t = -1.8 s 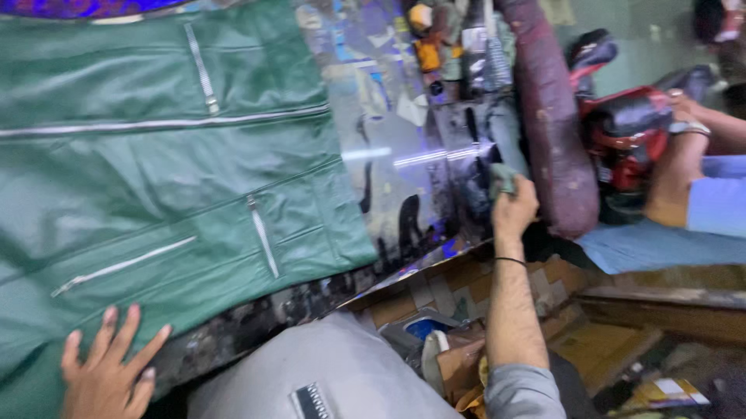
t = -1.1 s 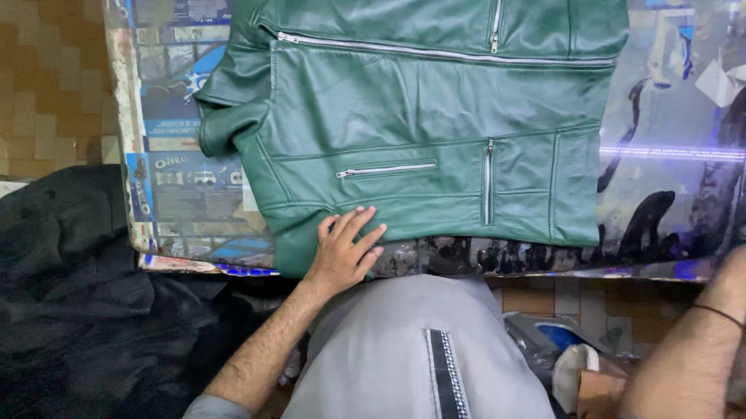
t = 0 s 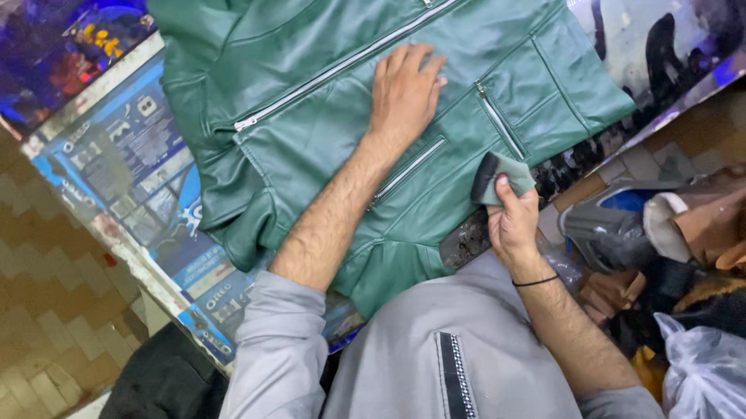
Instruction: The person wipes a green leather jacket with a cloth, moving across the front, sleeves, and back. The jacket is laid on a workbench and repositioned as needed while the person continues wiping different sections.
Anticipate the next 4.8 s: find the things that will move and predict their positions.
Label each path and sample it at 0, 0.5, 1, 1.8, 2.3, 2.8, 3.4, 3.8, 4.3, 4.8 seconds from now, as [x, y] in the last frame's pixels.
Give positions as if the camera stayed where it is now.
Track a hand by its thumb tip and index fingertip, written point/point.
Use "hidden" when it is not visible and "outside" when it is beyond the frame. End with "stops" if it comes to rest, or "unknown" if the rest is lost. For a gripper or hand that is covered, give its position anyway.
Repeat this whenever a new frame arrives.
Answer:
small grey-green wiping cloth: [502, 178] [475, 153] [496, 129] [508, 148] [505, 157] [509, 150] [479, 135] [497, 101] [501, 125] [424, 176]
left hand: [442, 81]/[439, 55] [439, 65]/[432, 59] [421, 88]/[421, 70] [375, 199]/[366, 195] [381, 199]/[371, 202] [370, 203]/[378, 189] [379, 205]/[378, 201] [373, 199]/[379, 200] [369, 197]/[379, 198] [369, 195]/[378, 194]
right hand: [504, 178]/[504, 162] [468, 154]/[478, 142] [483, 133]/[492, 124] [502, 147]/[507, 135] [498, 155]/[503, 143] [504, 147]/[510, 135] [483, 131]/[491, 124] [482, 114]/[489, 102] [487, 134]/[494, 130] [433, 164]/[442, 154]

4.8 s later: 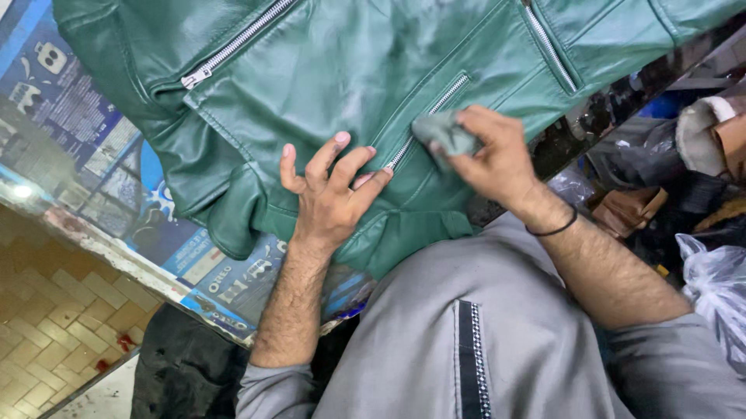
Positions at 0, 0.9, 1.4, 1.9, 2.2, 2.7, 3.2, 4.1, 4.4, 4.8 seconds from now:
small grey-green wiping cloth: [444, 135] [466, 67] [452, 127] [451, 145] [435, 156] [427, 172] [484, 108] [557, 72] [450, 146] [537, 89]
right hand: [457, 118]/[468, 102] [453, 87]/[462, 74] [475, 124]/[474, 98] [471, 154]/[435, 147] [459, 167]/[425, 158] [472, 156]/[446, 150] [498, 115]/[481, 107] [558, 96]/[532, 81] [482, 148]/[455, 134] [554, 87]/[564, 66]

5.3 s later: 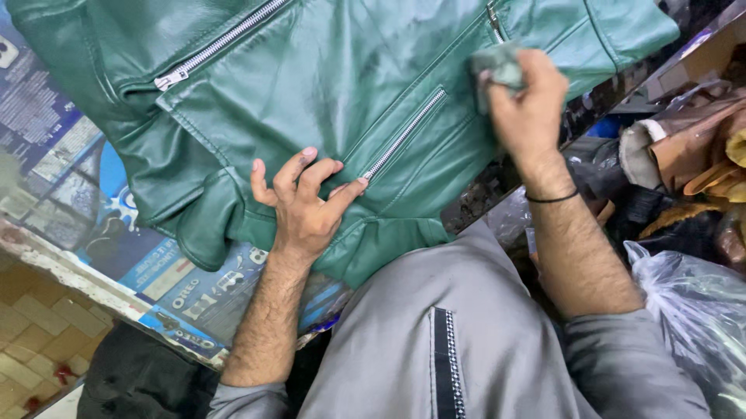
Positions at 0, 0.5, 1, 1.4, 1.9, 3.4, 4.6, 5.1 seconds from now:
small grey-green wiping cloth: [497, 72] [440, 80] [391, 152] [408, 137] [555, 64] [478, 203] [523, 140] [489, 133]
left hand: [354, 183]/[361, 183] [348, 183]/[362, 181] [349, 183]/[362, 181] [345, 183]/[358, 181] [347, 229]/[364, 212] [432, 248]/[435, 180] [441, 220]/[416, 174] [437, 223]/[409, 174]
right hand: [482, 75]/[497, 69] [450, 95]/[421, 82] [428, 135]/[393, 125] [428, 139]/[399, 133] [534, 74]/[544, 51] [498, 190]/[502, 173] [524, 133]/[535, 119] [476, 138]/[485, 126]

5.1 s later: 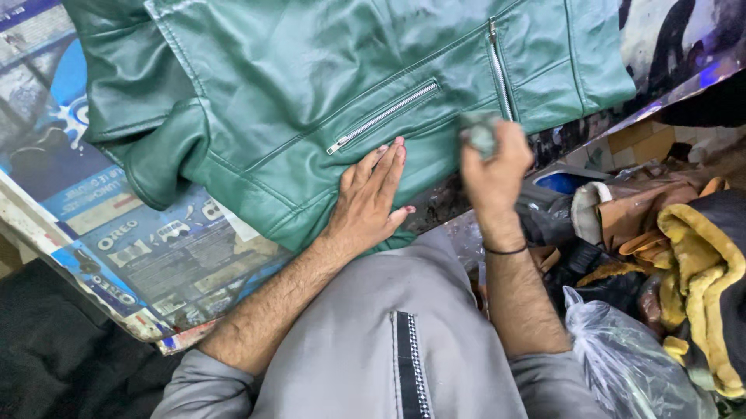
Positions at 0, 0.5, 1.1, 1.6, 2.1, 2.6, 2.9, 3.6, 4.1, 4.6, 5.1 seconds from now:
small grey-green wiping cloth: [479, 134] [502, 113] [511, 117] [526, 139] outside outside outside outside outside outside [554, 171]
left hand: [408, 212]/[400, 150] [409, 209]/[400, 146] [413, 212]/[403, 150] [429, 211]/[418, 150] [428, 197]/[402, 161] [445, 196]/[420, 164] [450, 193]/[424, 161] [453, 150]/[436, 115] [419, 149]/[401, 118] [467, 184]/[451, 141] [481, 186]/[471, 129]
right hand: [466, 136]/[477, 126] [479, 120]/[488, 111] [495, 134]/[500, 110] [540, 145]/[542, 116] outside outside outside outside outside outside [561, 165]/[569, 145]

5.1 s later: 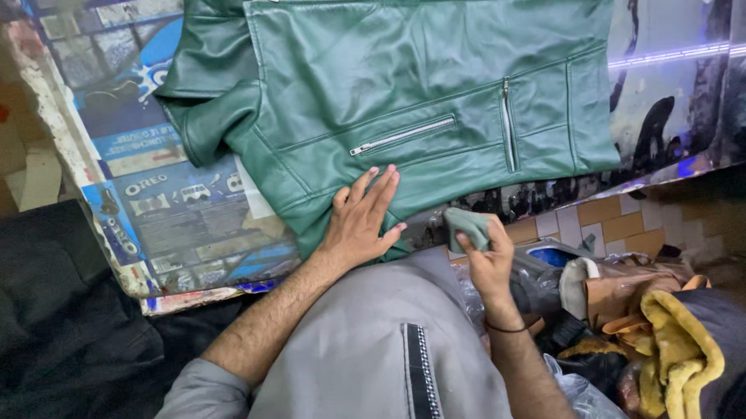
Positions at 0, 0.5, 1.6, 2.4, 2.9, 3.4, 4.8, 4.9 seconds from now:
small grey-green wiping cloth: [466, 228] [460, 191] [447, 170] [414, 174] [438, 194] [471, 178] [474, 167] [503, 169]
left hand: [401, 228]/[395, 173] [400, 235]/[386, 170] [400, 230]/[380, 171] [367, 210]/[352, 162] [370, 205]/[352, 151] [396, 204]/[399, 177] [394, 229]/[401, 212] [392, 229]/[401, 209]
right hand: [473, 223]/[481, 208] [436, 199]/[444, 190] [430, 173]/[439, 165] [408, 185]/[408, 170] [455, 188]/[419, 187] [493, 171]/[462, 161] [465, 169]/[478, 165] [483, 170]/[500, 167]

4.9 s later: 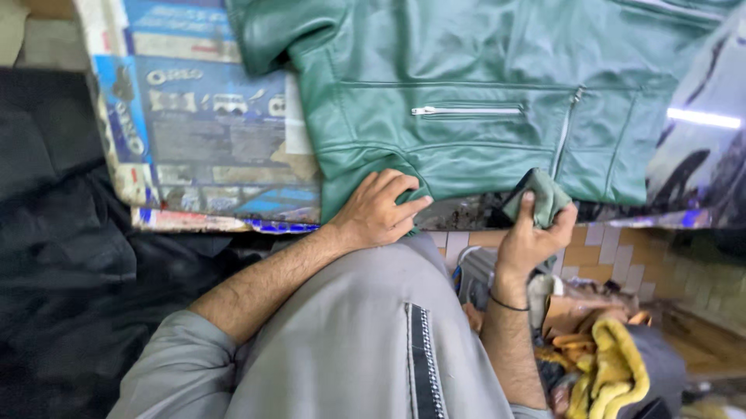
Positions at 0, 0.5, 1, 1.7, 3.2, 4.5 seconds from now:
green leather jacket: [466, 70] [466, 70] [466, 70] [466, 70] [502, 41] [490, 53]
small grey-green wiping cloth: [537, 198] [462, 207] [518, 170] [433, 173] [663, 156] [663, 148]
left hand: [408, 220]/[425, 204] [405, 221]/[421, 208] [405, 222]/[421, 209] [405, 223]/[418, 209] [341, 138]/[271, 82] [458, 112]/[469, 107]
right hand: [518, 192]/[534, 195] [480, 207]/[493, 198] [493, 165]/[511, 158] [462, 187]/[461, 160] [694, 155]/[689, 139] [681, 154]/[690, 143]

